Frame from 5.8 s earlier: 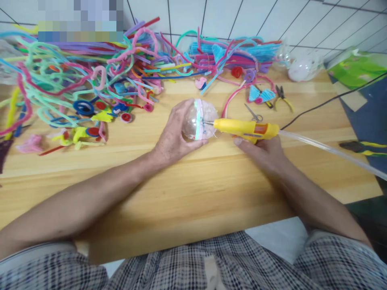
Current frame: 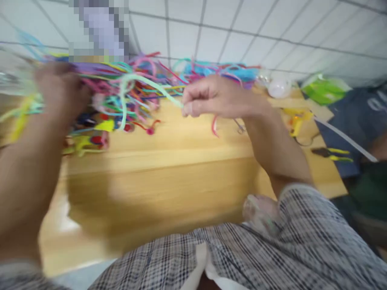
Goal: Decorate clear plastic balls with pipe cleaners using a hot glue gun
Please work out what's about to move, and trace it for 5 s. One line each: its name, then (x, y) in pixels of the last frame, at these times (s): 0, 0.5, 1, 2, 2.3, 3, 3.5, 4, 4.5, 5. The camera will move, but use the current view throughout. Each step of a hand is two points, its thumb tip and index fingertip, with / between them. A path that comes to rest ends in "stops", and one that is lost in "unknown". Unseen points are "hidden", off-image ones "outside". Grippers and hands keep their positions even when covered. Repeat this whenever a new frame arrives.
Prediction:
clear plastic ball with pink and green bands: (260, 212) (260, 212) (261, 215) (161, 183) stops
light green pipe cleaner: (142, 80) (189, 41) outside (191, 118) (194, 118) (202, 119) (222, 108) (208, 124) (203, 101) (228, 110)

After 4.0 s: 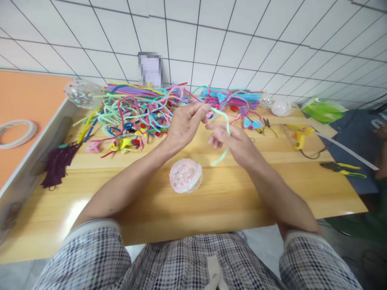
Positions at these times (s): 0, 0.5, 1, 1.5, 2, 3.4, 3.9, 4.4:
clear plastic ball with pink and green bands: (186, 176) (186, 176) (186, 176) (186, 176) (196, 167) (205, 152) stops
light green pipe cleaner: (227, 129) (223, 114) (242, 119) (245, 131) (229, 152) (236, 148) (238, 147) (235, 149)
left hand: (210, 102)/(207, 123) (205, 101)/(206, 116) (223, 124)/(219, 129) (219, 144)/(215, 141) (193, 176)/(195, 155) (209, 170)/(201, 137) (207, 166)/(202, 138) (208, 168)/(203, 140)
right hand: (211, 128)/(206, 134) (217, 131)/(226, 116) (223, 113)/(214, 125) (228, 124)/(222, 138) (212, 158)/(211, 158) (223, 150)/(221, 152) (222, 148)/(223, 151) (210, 152)/(211, 155)

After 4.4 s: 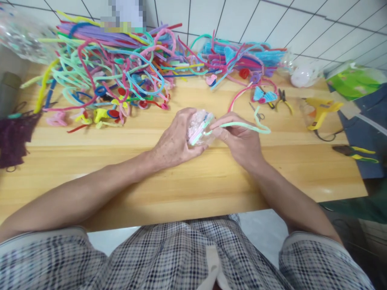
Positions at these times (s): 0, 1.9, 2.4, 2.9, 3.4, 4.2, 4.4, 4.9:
clear plastic ball with pink and green bands: (201, 129) (196, 123) (199, 125) (187, 115) (178, 105) (199, 126) stops
light green pipe cleaner: (243, 125) (235, 108) (236, 108) (207, 139) (222, 119) (244, 113) stops
left hand: (204, 149)/(199, 113) (187, 104)/(199, 112) (197, 112)/(203, 119) (171, 84)/(201, 111) (156, 79)/(193, 101) (199, 154)/(194, 103) (201, 155)/(196, 104) (202, 152)/(197, 106)
right hand: (208, 128)/(209, 132) (201, 135)/(204, 113) (210, 127)/(208, 114) (212, 136)/(212, 113) (200, 134)/(200, 140) (213, 133)/(212, 115) (212, 134)/(212, 115) (220, 118)/(211, 112)

